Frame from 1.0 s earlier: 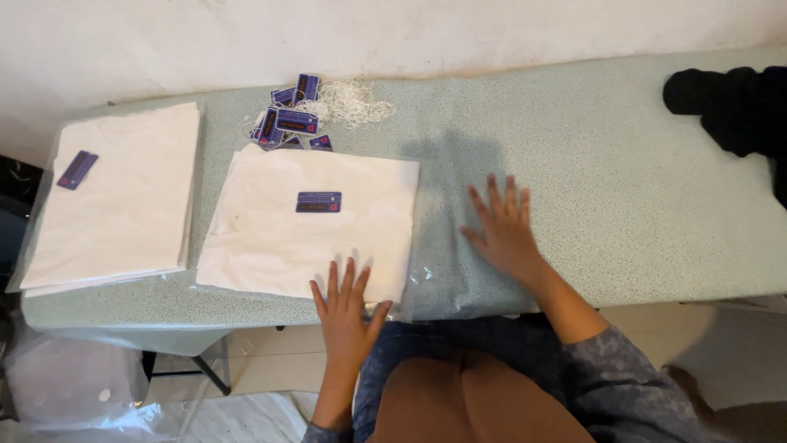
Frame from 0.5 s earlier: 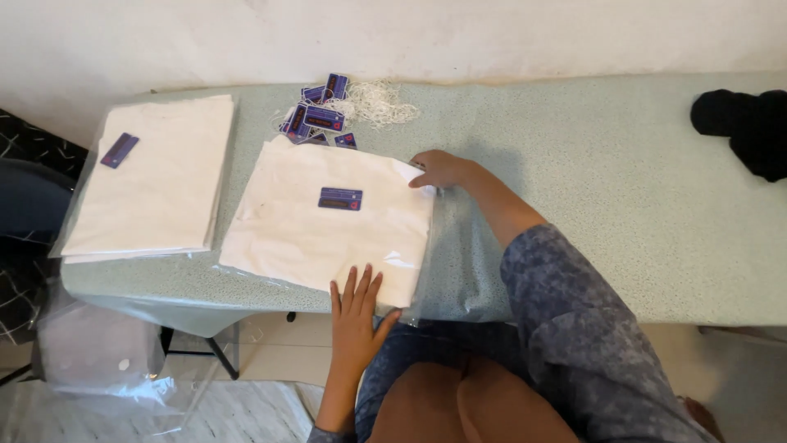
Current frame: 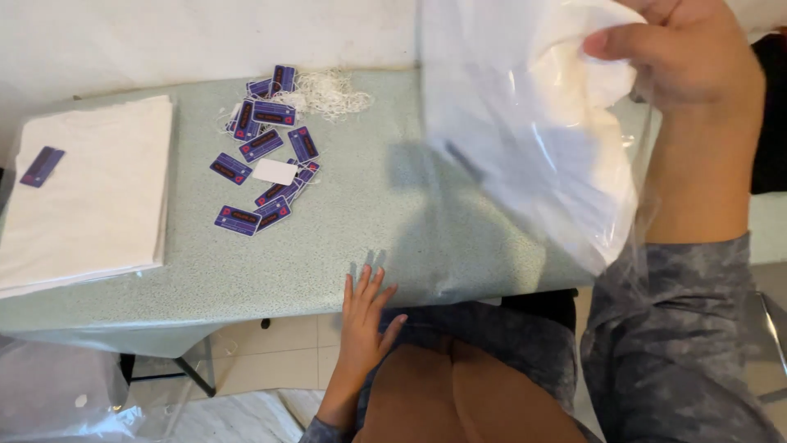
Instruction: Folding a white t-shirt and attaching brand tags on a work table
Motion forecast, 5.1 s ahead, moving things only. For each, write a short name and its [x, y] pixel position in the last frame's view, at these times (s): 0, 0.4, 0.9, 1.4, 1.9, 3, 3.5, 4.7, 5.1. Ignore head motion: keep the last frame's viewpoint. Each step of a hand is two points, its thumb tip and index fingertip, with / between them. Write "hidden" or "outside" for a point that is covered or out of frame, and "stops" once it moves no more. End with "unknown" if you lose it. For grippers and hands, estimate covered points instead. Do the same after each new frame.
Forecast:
folded white t-shirt in clear plastic bag: [531, 117] [511, 191] [511, 191] [494, 203] [496, 206] [502, 205] [493, 203] stops
left hand: [404, 313]/[396, 287] [419, 313]/[416, 291] [436, 286]/[439, 278] [424, 291]/[423, 290] [426, 298]/[419, 282] [451, 310]/[460, 305] [433, 310]/[435, 303] [421, 276]/[410, 280] [422, 273]/[406, 278]
right hand: [591, 49]/[585, 13] [409, 279]/[401, 247] [541, 312]/[549, 285] [577, 296]/[572, 294] [564, 300]/[567, 295] [483, 306]/[478, 298] [566, 321]/[562, 312] [561, 288]/[573, 285] [503, 289]/[498, 280]

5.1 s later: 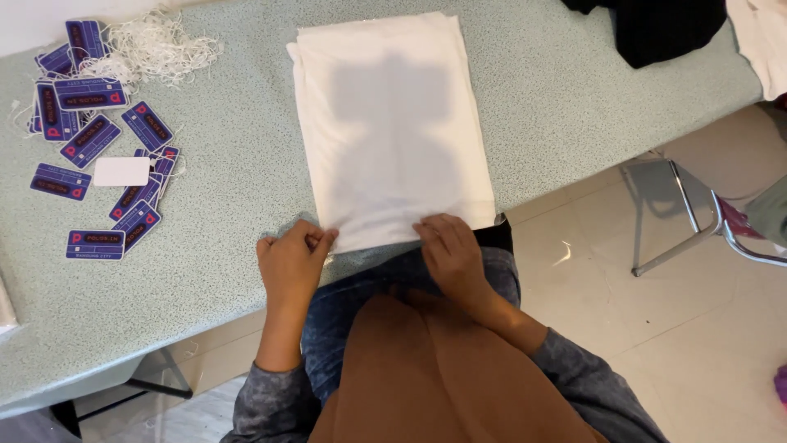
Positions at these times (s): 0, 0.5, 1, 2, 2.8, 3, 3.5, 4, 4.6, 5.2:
folded white t-shirt in clear plastic bag: [392, 130] [355, 132] [351, 130] [357, 135] [360, 149] [360, 149] [360, 149] [360, 149] [386, 117] [228, 204]
left hand: [335, 234]/[320, 244] [360, 261]/[339, 238] [388, 255]/[354, 229] [356, 266]/[330, 241] [403, 232]/[427, 210] [385, 247]/[402, 228] [358, 255]/[370, 240] [349, 265]/[362, 239] [196, 165]/[256, 140] [18, 258]/[97, 235]
right hand: [422, 231]/[414, 222] [389, 225]/[381, 219] [450, 199]/[444, 195] [442, 210]/[440, 205] [568, 201]/[560, 198] [562, 192]/[554, 187] [475, 118]/[470, 102] [451, 122]/[463, 99] [459, 124]/[462, 87] [463, 121]/[473, 97]

